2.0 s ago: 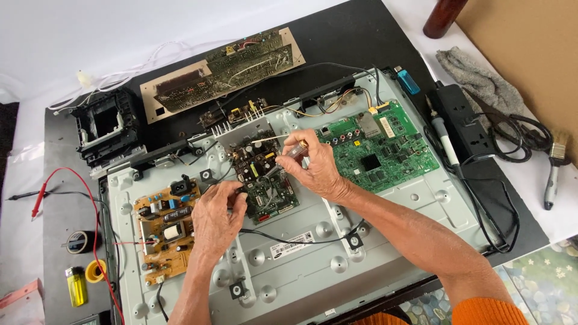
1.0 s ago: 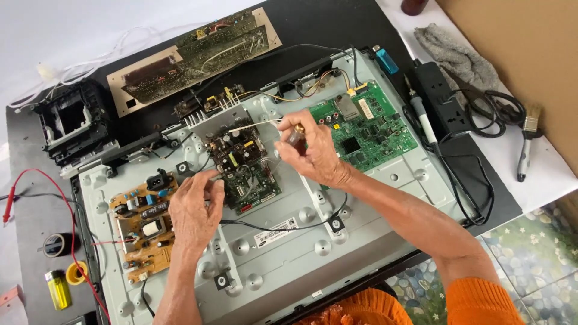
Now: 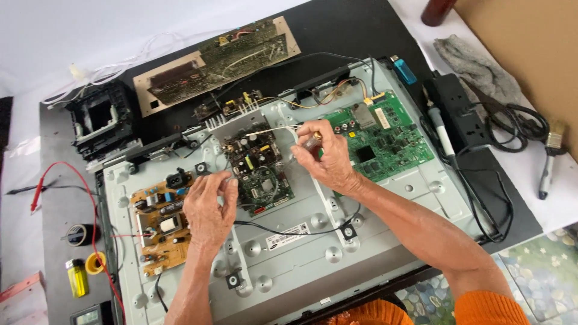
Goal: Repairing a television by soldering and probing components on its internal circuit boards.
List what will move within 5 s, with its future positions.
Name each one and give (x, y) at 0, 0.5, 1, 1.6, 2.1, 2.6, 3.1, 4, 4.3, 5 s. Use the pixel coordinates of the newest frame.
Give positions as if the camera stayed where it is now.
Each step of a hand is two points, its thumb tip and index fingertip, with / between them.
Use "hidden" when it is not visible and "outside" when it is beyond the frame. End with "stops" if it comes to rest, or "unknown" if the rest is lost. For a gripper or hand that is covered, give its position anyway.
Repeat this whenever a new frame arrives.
left hand: (231, 177)/(232, 173) (230, 177)/(230, 176) (227, 175)/(228, 175) (223, 173)/(225, 173) (224, 173)/(228, 173) (227, 174)/(229, 173) (228, 176)/(231, 176) (235, 179)/(237, 179) (261, 199)/(251, 185) (271, 202)/(273, 201)

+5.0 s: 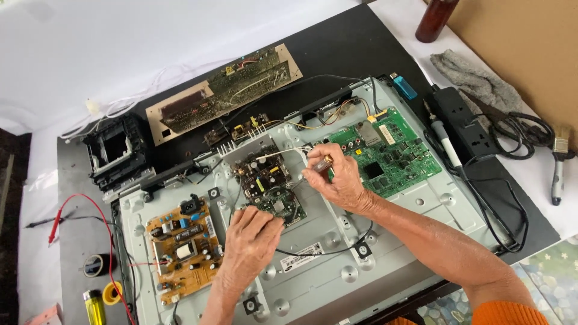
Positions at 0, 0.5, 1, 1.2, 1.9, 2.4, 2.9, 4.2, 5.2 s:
clear tester screwdriver with brass cap: (319, 166) (322, 167) (319, 170) (323, 168) (320, 170) (341, 149) (387, 140) (397, 142) (402, 145)
right hand: (306, 172)/(315, 152) (305, 173)/(317, 154) (304, 175)/(314, 157) (306, 173)/(316, 155) (304, 175)/(313, 157) (333, 147)/(346, 127) (381, 143)/(394, 127) (381, 147)/(392, 138) (383, 146)/(394, 142)

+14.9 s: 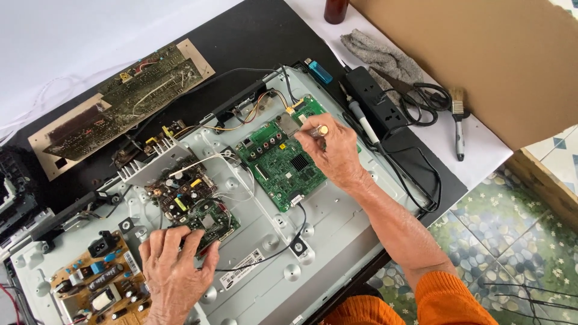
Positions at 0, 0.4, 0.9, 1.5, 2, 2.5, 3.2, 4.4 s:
clear tester screwdriver with brass cap: (314, 132) (324, 128) (314, 114) (324, 87) (314, 98) (313, 97) (313, 101) (313, 105)
right hand: (297, 137)/(307, 130) (325, 121)/(331, 120) (323, 121)/(323, 108) (311, 89)/(317, 84) (302, 100)/(309, 97) (301, 101)/(308, 97) (300, 102)/(309, 98) (303, 106)/(308, 101)

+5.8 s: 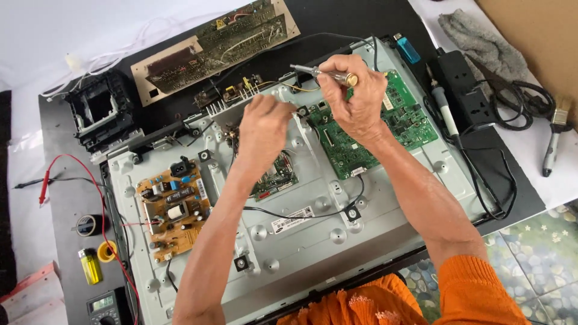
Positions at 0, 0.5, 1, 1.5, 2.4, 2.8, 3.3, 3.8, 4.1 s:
clear tester screwdriver with brass cap: (323, 74) (297, 108) (288, 128) (291, 134) (288, 147) (307, 143) (313, 141) (296, 149) (293, 150)
thin white wire: (296, 117) (258, 122) (264, 129) (268, 137) (267, 143) (268, 146) stops
left hand: (287, 112)/(291, 105) (240, 124)/(249, 119) (257, 130)/(257, 118) (265, 136)/(265, 136) (266, 141)/(268, 143) (265, 146)/(270, 148) (267, 142)/(274, 146) stops
right hand: (321, 74)/(327, 67) (296, 107)/(289, 101) (278, 129)/(276, 127) (277, 134)/(277, 132) (277, 146)/(276, 140) (271, 149)/(274, 147) (278, 135)/(283, 147) (280, 140)/(277, 139) (279, 145)/(279, 139)

